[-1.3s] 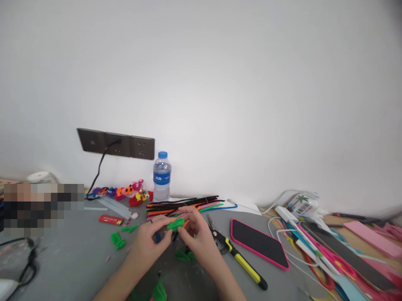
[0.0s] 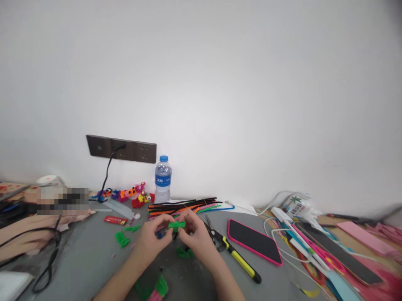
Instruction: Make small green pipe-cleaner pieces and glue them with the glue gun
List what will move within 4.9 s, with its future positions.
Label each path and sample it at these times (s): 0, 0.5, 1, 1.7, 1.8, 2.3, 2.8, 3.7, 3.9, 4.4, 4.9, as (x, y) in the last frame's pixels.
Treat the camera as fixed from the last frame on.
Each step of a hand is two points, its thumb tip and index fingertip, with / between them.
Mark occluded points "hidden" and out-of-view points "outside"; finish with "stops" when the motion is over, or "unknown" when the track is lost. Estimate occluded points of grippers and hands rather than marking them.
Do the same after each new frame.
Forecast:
right hand: (180, 232)/(182, 225) (179, 231)/(182, 224) (178, 230)/(181, 224) (177, 232)/(182, 226) (177, 232)/(182, 225) (176, 228)/(180, 224) (185, 216)/(180, 214) (180, 223)/(178, 214) (186, 215)/(181, 209) (181, 221)/(179, 217) (183, 218)/(182, 215)

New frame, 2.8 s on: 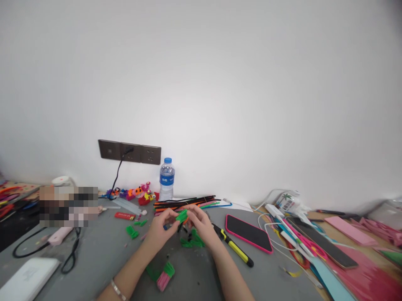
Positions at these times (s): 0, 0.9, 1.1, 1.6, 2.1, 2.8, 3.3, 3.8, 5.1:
pink glue gun: (72, 222) (72, 222) (72, 222) (72, 222) (72, 222) (72, 222) (72, 222) (72, 222) (79, 217)
right hand: (188, 211)/(184, 210) (184, 216)/(182, 209) (189, 210)/(185, 205) (185, 215)/(183, 212) (187, 212)/(185, 210) (187, 213)/(188, 202) (196, 207)/(196, 200) (87, 239)/(82, 242) (45, 246)/(58, 236)

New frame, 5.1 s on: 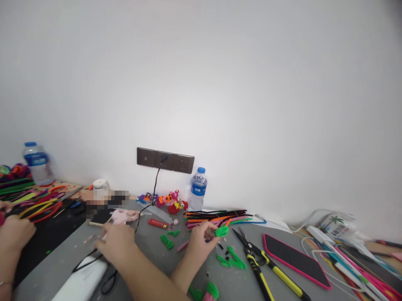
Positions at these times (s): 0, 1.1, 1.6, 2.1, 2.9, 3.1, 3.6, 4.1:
folded green pipe-cleaner piece: (222, 232) (208, 213) stops
pink glue gun: (119, 219) (256, 219) (246, 225) (231, 230) (231, 230) (232, 230) (233, 229) (235, 228)
left hand: (218, 238)/(221, 233) (210, 220)/(205, 217) (205, 217)/(201, 212) stops
right hand: (94, 245)/(102, 236) (254, 221)/(244, 216) (243, 230)/(229, 231) (228, 236)/(218, 240) (227, 236)/(220, 244) (227, 235)/(221, 245) (229, 234)/(223, 244) (231, 233)/(228, 246)

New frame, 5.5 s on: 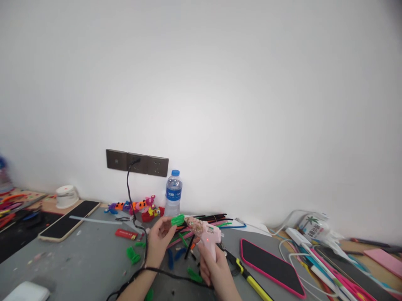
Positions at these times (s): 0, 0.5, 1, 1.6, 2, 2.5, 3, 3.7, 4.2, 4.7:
folded green pipe-cleaner piece: (178, 220) (180, 219) (180, 223) (180, 224) (177, 220) (180, 222) (183, 226) (186, 229) (188, 232) (189, 233)
pink glue gun: (208, 236) (174, 239) (121, 246) (68, 252) stops
short green pipe-cleaner strip: hidden hidden hidden hidden hidden (205, 266) (220, 259) (211, 242) (208, 235) (206, 239)
left hand: (176, 226)/(174, 222) (177, 225)/(174, 222) (178, 228)/(176, 225) (179, 229)/(178, 226) (177, 225)/(174, 223) (178, 228)/(175, 224) (180, 232)/(178, 227) (182, 235)/(180, 229) (184, 237)/(183, 231) (185, 238)/(185, 232)
right hand: (199, 241)/(192, 244) (170, 257)/(164, 253) unknown

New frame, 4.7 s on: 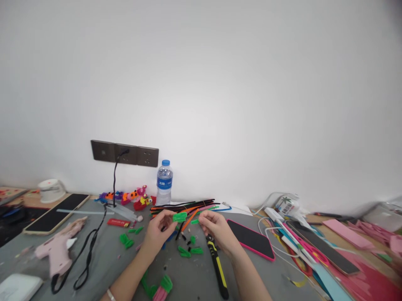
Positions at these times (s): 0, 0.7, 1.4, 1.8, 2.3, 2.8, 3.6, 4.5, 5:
short green pipe-cleaner strip: (195, 222) (195, 214) (191, 214) (187, 217) (186, 220) (185, 220) (183, 221) hidden hidden
right hand: (198, 216)/(201, 222) (200, 215)/(202, 216) (195, 214)/(196, 218) (192, 216)/(191, 219) (191, 218)/(190, 221) (190, 219)/(189, 223) (188, 220)/(187, 224) stops

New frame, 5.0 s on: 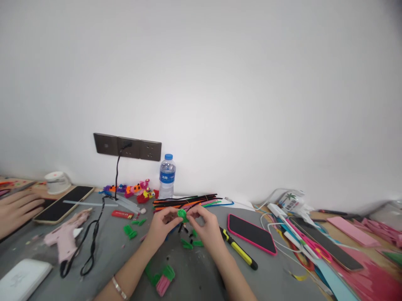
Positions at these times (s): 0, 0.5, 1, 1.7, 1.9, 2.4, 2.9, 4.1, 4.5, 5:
right hand: (190, 215)/(188, 218) (190, 216)/(187, 219) (190, 217)/(187, 219) (190, 216)/(188, 219) (190, 217)/(187, 219) (190, 215)/(186, 217) (189, 214)/(185, 216) (187, 218)/(183, 209) stops

